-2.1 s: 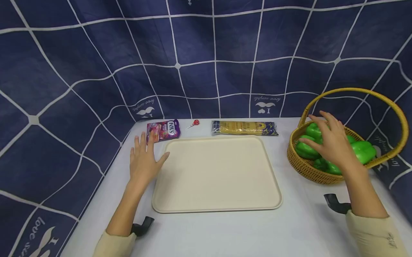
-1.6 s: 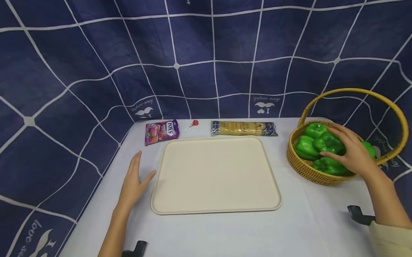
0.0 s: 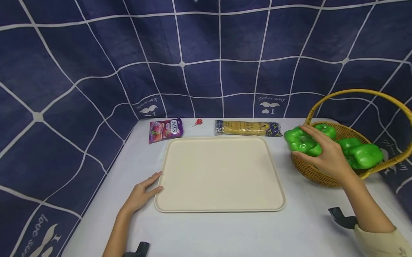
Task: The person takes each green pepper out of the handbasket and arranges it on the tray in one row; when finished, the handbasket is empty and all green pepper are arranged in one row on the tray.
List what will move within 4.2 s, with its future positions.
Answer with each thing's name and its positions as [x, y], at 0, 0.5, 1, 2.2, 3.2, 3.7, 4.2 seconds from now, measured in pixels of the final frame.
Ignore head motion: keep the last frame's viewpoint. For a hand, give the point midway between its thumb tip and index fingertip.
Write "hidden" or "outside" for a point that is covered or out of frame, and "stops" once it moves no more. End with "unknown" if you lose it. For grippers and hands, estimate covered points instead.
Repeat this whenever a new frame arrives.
green bell pepper: [301, 141] [234, 134] [197, 144] [180, 155] [165, 154] stops
right hand: [299, 141] [229, 134] [190, 144] [175, 154] [160, 154] stops

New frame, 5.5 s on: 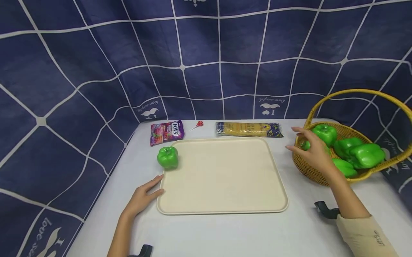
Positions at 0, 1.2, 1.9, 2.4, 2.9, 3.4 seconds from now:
green bell pepper: [308, 146] [314, 148] [311, 137] [252, 133] [201, 142] [189, 154]
right hand: [290, 139] [311, 144] [314, 137] [255, 133] [201, 141] [187, 149]

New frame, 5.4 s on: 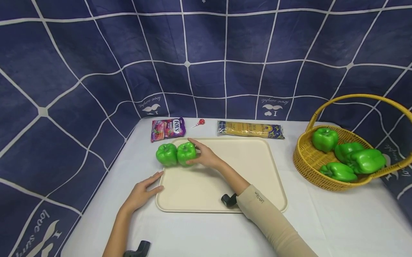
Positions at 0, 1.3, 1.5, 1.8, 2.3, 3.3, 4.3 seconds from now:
green bell pepper: [339, 171] [339, 171] [339, 171] [336, 170] [335, 170] [334, 167] [294, 143]
right hand: [184, 151] [323, 157] [335, 163] [337, 167] [336, 165] [333, 162] [301, 142]

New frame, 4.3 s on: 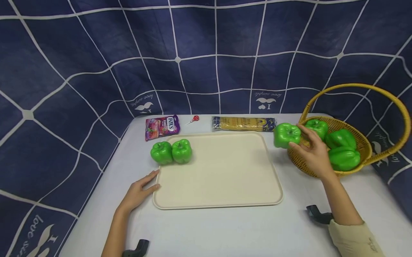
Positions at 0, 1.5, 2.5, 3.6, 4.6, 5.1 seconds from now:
green bell pepper: [287, 136] [204, 150] stops
right hand: [294, 134] [205, 146] [202, 145] [242, 138] [330, 144] [331, 150]

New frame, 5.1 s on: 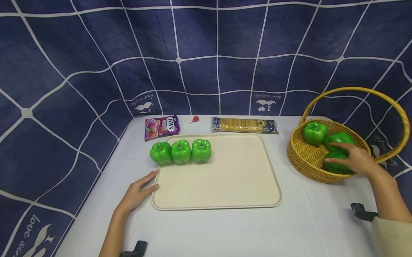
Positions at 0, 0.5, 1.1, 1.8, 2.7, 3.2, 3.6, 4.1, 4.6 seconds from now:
green bell pepper: [338, 162] [339, 162] [330, 152] [290, 137] [240, 142] [229, 145] [223, 150] stops
right hand: [330, 153] [333, 158] [326, 148] [295, 139] [246, 143] [233, 146] [227, 150] stops

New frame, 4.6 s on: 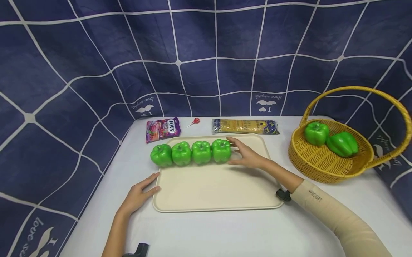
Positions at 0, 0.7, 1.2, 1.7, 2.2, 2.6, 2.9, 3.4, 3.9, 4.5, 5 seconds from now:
green bell pepper: [317, 133] [317, 133] [317, 133] [318, 134] [311, 134] [280, 137] [255, 147] [244, 152] stops
right hand: [226, 150] [295, 130] [321, 124] [322, 129] [317, 134] [284, 138] [257, 146] [246, 149] [243, 148] [248, 150] [307, 136]

